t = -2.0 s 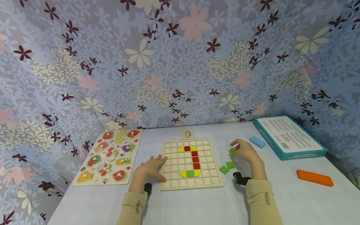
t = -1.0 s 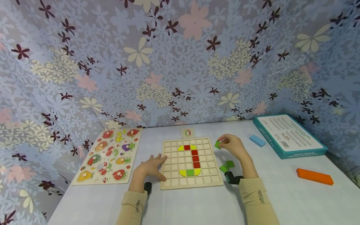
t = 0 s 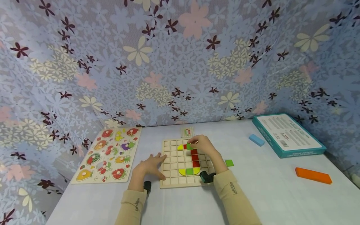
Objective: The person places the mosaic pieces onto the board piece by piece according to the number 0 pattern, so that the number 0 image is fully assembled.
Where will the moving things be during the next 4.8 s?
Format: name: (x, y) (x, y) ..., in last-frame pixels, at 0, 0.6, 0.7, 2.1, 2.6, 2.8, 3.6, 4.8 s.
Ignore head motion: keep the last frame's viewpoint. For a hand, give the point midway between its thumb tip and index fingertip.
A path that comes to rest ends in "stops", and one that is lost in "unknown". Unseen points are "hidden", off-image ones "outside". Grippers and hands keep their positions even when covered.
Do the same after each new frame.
green square mosaic tile: (190, 147) (181, 152) stops
right hand: (194, 144) (185, 149) (185, 149) (187, 154) (195, 153) (204, 153) (223, 157) (231, 157)

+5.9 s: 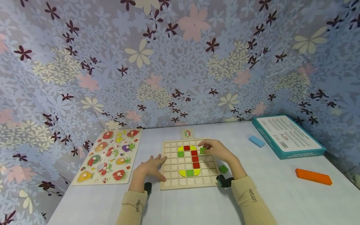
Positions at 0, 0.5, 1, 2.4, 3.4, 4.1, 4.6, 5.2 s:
green square mosaic tile: (203, 151) (191, 154) (183, 156) (182, 160) stops
green square mosaic tile: (223, 169) (223, 169) (223, 169) (223, 169) (223, 169) (223, 169) (223, 167) (224, 157)
right hand: (205, 148) (194, 152) (187, 153) (187, 158) (197, 161) (223, 165) (228, 167) (228, 157)

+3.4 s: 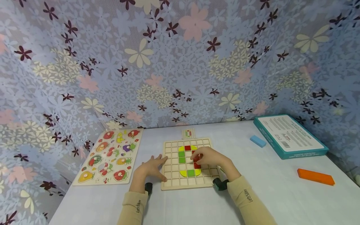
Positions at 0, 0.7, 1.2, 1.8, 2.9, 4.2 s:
green square mosaic tile: (222, 169) (222, 169) (224, 167) (225, 157) (210, 155) (183, 164)
right hand: (198, 161) (224, 165) (229, 167) (229, 157) (213, 152) (187, 160)

